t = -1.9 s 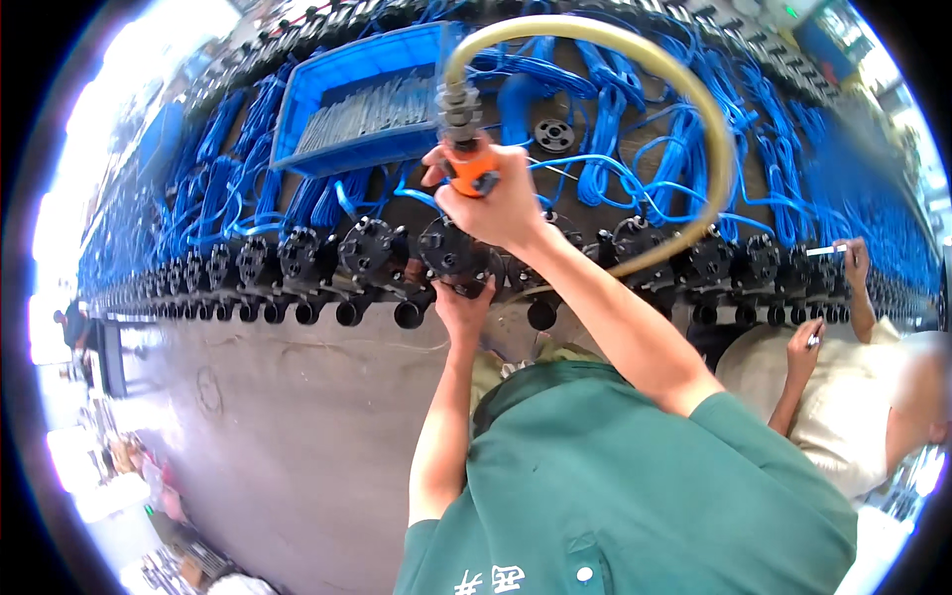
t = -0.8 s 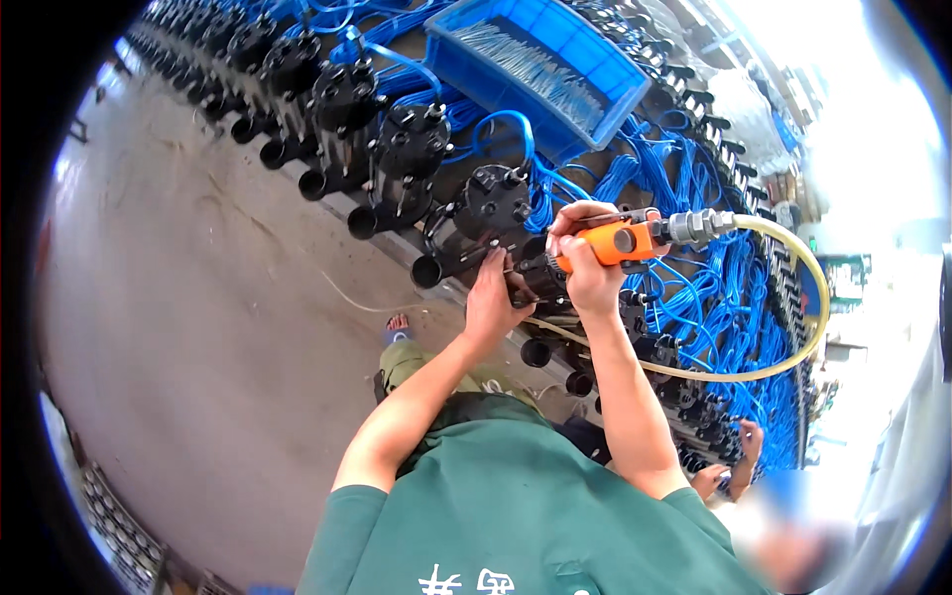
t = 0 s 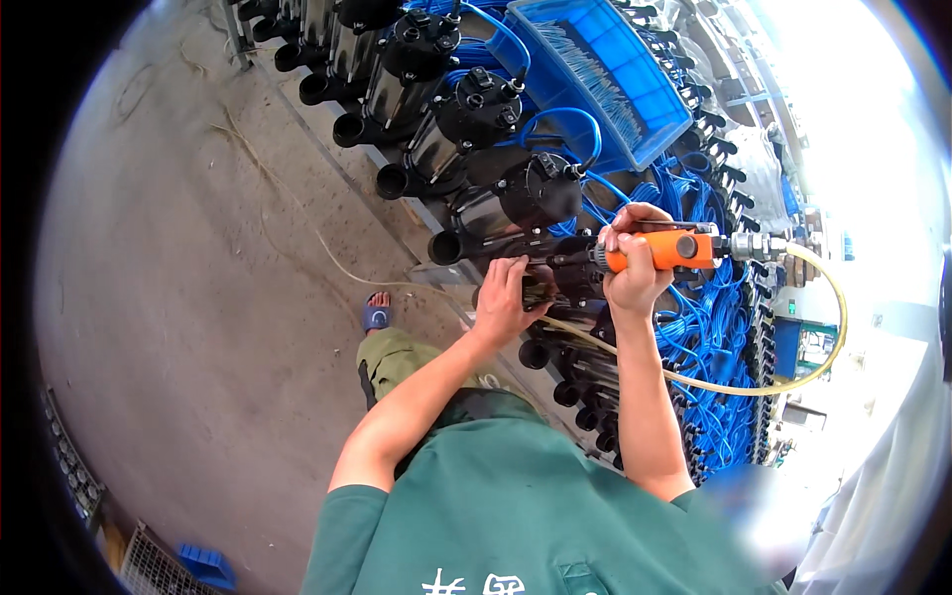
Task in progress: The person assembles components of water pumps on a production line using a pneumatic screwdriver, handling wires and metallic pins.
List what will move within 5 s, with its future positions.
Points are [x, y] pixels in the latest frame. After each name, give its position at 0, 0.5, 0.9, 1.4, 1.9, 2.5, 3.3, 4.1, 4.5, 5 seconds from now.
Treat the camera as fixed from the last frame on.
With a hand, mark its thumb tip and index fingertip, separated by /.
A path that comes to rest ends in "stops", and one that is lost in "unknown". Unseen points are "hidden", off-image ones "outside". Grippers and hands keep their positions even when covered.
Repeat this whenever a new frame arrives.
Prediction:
orange pneumatic screwdriver: [654, 250] [697, 280] [708, 275] [698, 283] [706, 243] [672, 210] [725, 383] [676, 341] [747, 414] [739, 384]
left hand: [543, 300]/[527, 256] [534, 296]/[522, 258] [534, 302]/[523, 250] [550, 312]/[559, 245] [548, 309]/[555, 246] [549, 311]/[532, 228] [532, 328]/[534, 315] [550, 321]/[546, 318] [604, 298]/[605, 305] [577, 318]/[575, 317]
right hand: [624, 234]/[630, 205] [664, 255]/[683, 220] [683, 254]/[695, 241] [664, 260]/[677, 247] [677, 225]/[689, 201] [637, 198]/[647, 179] [702, 366]/[722, 339] [664, 334]/[681, 312] [729, 393]/[738, 385] [715, 362]/[727, 362]

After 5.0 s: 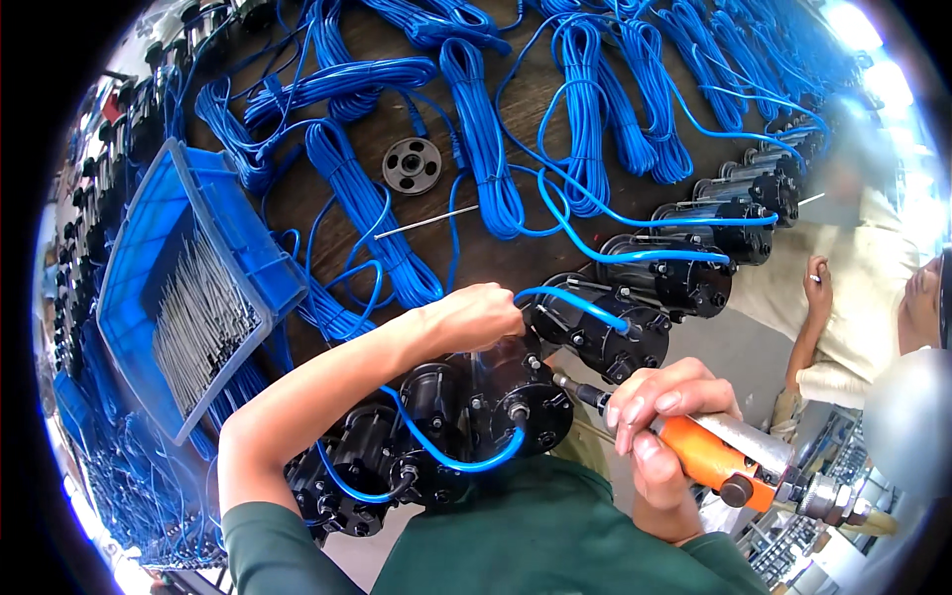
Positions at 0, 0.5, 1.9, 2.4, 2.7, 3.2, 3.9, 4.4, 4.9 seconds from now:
orange pneumatic screwdriver: [711, 457] [634, 421] [533, 467] [818, 574] [796, 496] [720, 415] [656, 435] [658, 544] [481, 461]
left hand: [501, 336]/[500, 334] [500, 335]/[503, 330] [457, 348]/[451, 344] [583, 436]/[579, 429] [569, 375]/[583, 368] [542, 344]/[547, 343] [550, 364]/[546, 359] [561, 360]/[468, 352] [558, 358]/[471, 349]
right hand: [640, 431]/[667, 400] [573, 398]/[578, 366] [470, 453]/[443, 447] [814, 570]/[849, 576] [786, 490]/[803, 492] [717, 415]/[706, 378] [605, 440]/[590, 434] [595, 522]/[556, 521] [448, 459]/[409, 450]

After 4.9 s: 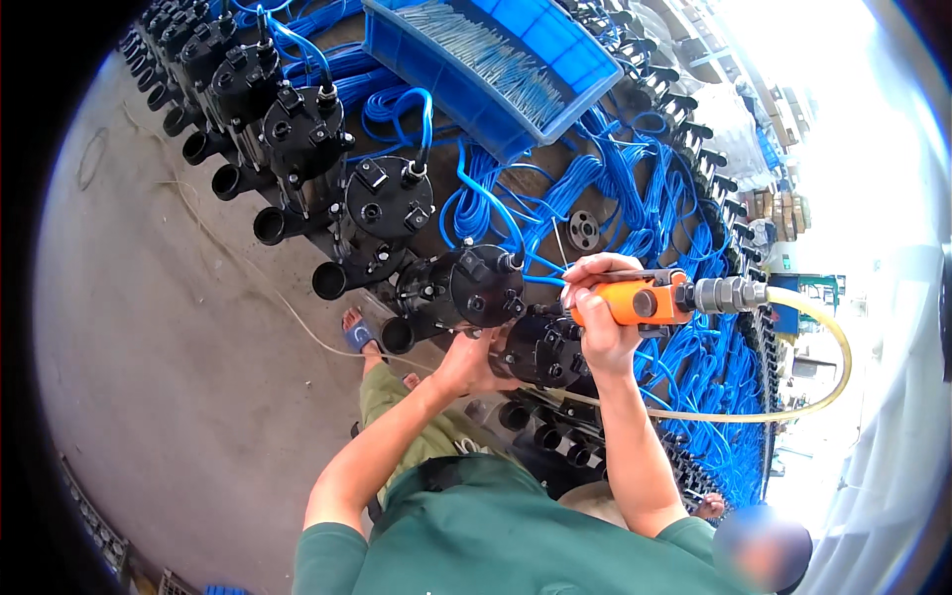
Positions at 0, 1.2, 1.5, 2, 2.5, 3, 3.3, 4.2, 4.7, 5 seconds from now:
orange pneumatic screwdriver: [628, 302] [645, 318] [669, 407] [634, 423] [692, 495] [727, 458] [703, 424] [731, 432] [676, 407] [675, 398]
left hand: [516, 383]/[509, 308] [496, 394]/[492, 378] [505, 384]/[505, 376] [499, 387]/[502, 380] [597, 337]/[592, 327] [549, 369]/[552, 372] [542, 366]/[544, 374] [518, 355]/[527, 359] [531, 359]/[532, 355] [514, 355]/[518, 358]
right hand: [583, 287]/[593, 256] [622, 317]/[635, 303] [643, 393]/[670, 365] [606, 419]/[616, 404] [676, 471]/[694, 449] [701, 439]/[715, 427] [679, 400]/[697, 389] [703, 414]/[722, 397] [645, 380]/[662, 362] [640, 374]/[656, 348]

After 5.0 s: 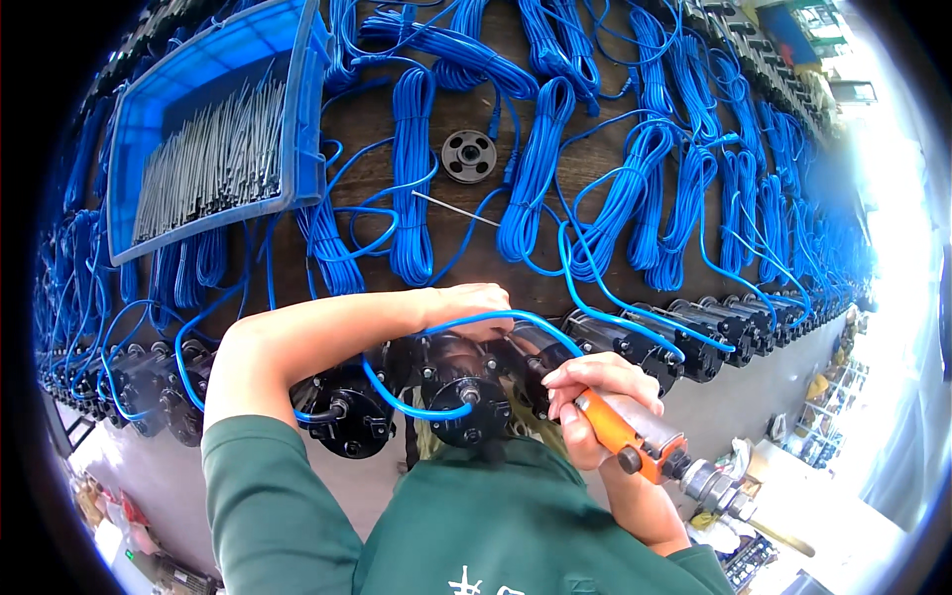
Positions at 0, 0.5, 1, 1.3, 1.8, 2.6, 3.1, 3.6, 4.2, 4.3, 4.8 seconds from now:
orange pneumatic screwdriver: [622, 430] [621, 410] [807, 502] [664, 325] [672, 358] [629, 447] [740, 477] [643, 430] [669, 468] [714, 525] [726, 481]
left hand: [492, 336]/[500, 334] [488, 315]/[485, 306] [501, 438]/[497, 433] [531, 367]/[494, 357] [555, 349]/[481, 342] [571, 363]/[544, 369] [511, 370]/[500, 355] [503, 346]/[515, 320] [510, 341]/[524, 334] stops
right hand: [567, 404]/[571, 371] [562, 389]/[562, 349] [771, 487]/[808, 471] [625, 351]/[630, 336] [631, 374]/[636, 356] [584, 455]/[562, 430] [695, 469]/[717, 450] [586, 426]/[570, 383] [625, 453]/[628, 423] [685, 504]/[703, 494] [641, 454]/[650, 409]

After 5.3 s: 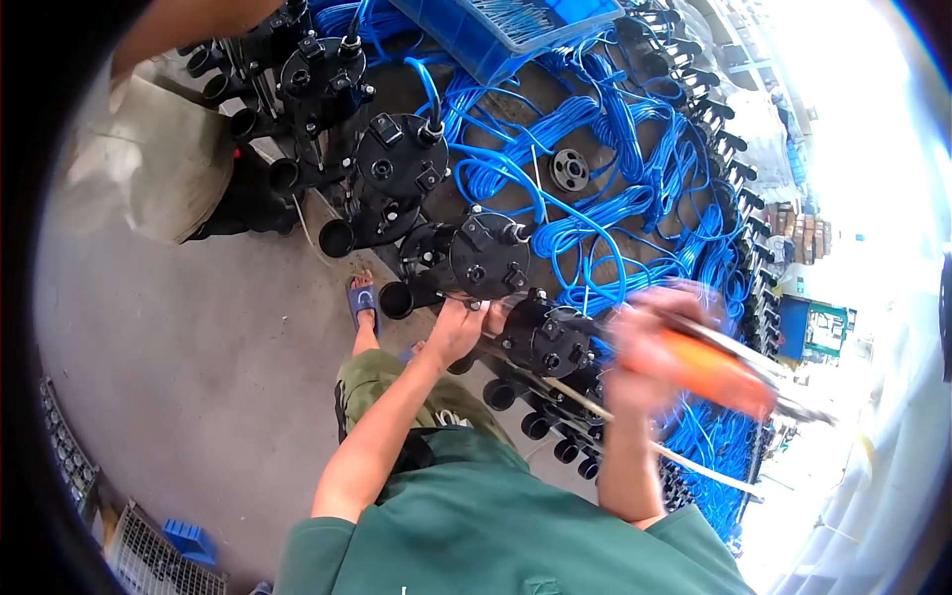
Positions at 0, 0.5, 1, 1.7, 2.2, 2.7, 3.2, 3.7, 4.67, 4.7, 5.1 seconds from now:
orange pneumatic screwdriver: [705, 369] [660, 318] [660, 310] [704, 353] [719, 345] [714, 344] [715, 346] [705, 350] [731, 524] [732, 532] [696, 509]
left hand: [484, 293]/[501, 282] [481, 299]/[499, 297] [486, 302]/[506, 289] [502, 324]/[513, 314] [532, 365]/[535, 318] [529, 360]/[527, 312] [528, 368]/[531, 297] [506, 341]/[497, 306] [500, 361]/[511, 362] [501, 354]/[513, 356] [519, 344]/[524, 340]
right hand: [661, 338]/[705, 283] [616, 289]/[640, 233] [614, 285]/[635, 236] [682, 336]/[707, 271] [725, 336]/[743, 266] [720, 335]/[741, 268] [713, 335]/[733, 276] [701, 340]/[716, 290] [731, 533]/[776, 498] [736, 541]/[778, 505] [694, 507]/[732, 467]

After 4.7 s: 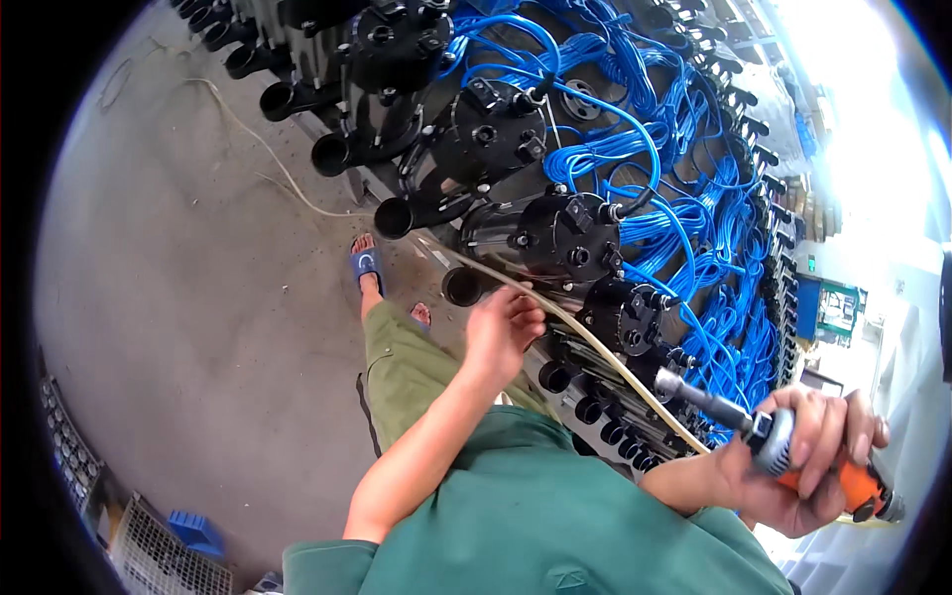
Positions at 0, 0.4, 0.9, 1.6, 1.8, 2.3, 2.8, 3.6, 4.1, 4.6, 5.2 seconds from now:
orange pneumatic screwdriver: [827, 467] [776, 446] [747, 375] [733, 344] [734, 342] [721, 328] [674, 321] [693, 501] [724, 232] [660, 187] [660, 187]
long silver bolt: hidden [534, 292] [534, 292] [534, 292] [534, 292] [537, 290] [608, 250] [822, 130] outside hidden hidden
long silver bolt: [552, 122] [552, 122] [552, 122] [552, 122] [552, 122] [552, 122] [552, 122] [552, 122] [552, 122] [572, 70] outside
left hand: [514, 288]/[528, 291] [534, 278]/[540, 274] [527, 276]/[541, 270] [525, 277]/[541, 269] [524, 278]/[541, 270] [518, 280]/[533, 272] [577, 192]/[579, 192] [739, 41]/[744, 49] outside unknown
right hand: [833, 478]/[876, 422] [777, 442]/[817, 379] [733, 355]/[759, 287] [712, 321]/[738, 260] [705, 320]/[738, 267] [725, 304]/[729, 293] [648, 307]/[661, 282] [712, 506]/[731, 475] [737, 224]/[721, 205] [567, 70]/[558, 78] [435, 66]/[380, 27]

